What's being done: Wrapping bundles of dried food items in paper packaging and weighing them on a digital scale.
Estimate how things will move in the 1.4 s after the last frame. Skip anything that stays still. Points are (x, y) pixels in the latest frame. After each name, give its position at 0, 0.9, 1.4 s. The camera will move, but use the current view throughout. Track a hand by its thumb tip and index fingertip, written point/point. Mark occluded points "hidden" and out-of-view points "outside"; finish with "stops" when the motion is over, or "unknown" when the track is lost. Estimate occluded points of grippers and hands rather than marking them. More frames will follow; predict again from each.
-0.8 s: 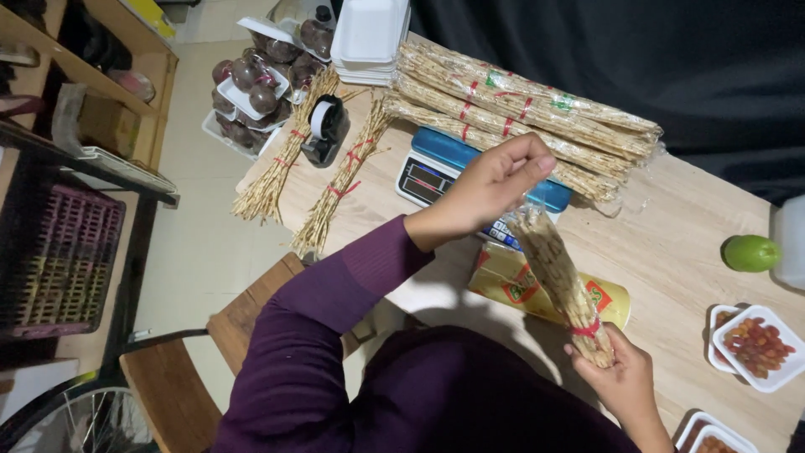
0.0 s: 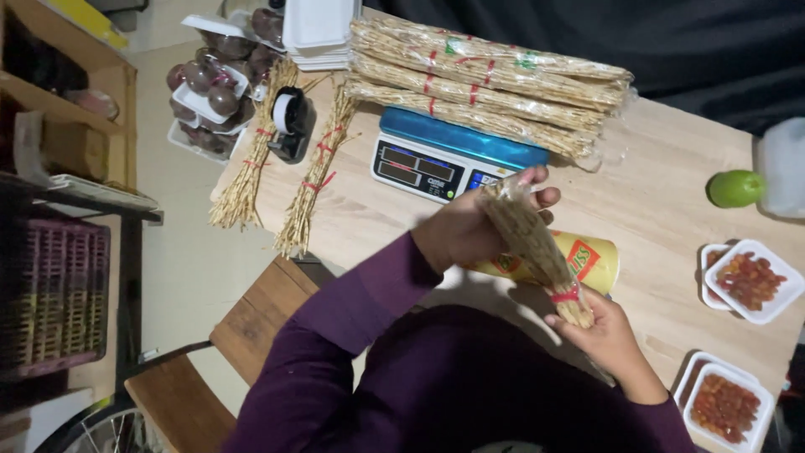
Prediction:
plastic-wrapped bundle of dried stalks with red bands: (538, 252) (452, 189) (469, 38)
left hand: (529, 178)/(534, 183) (368, 151)/(400, 132) (347, 237)/(353, 235)
right hand: (549, 319)/(553, 299) (511, 243)/(518, 214) (510, 84)/(513, 32)

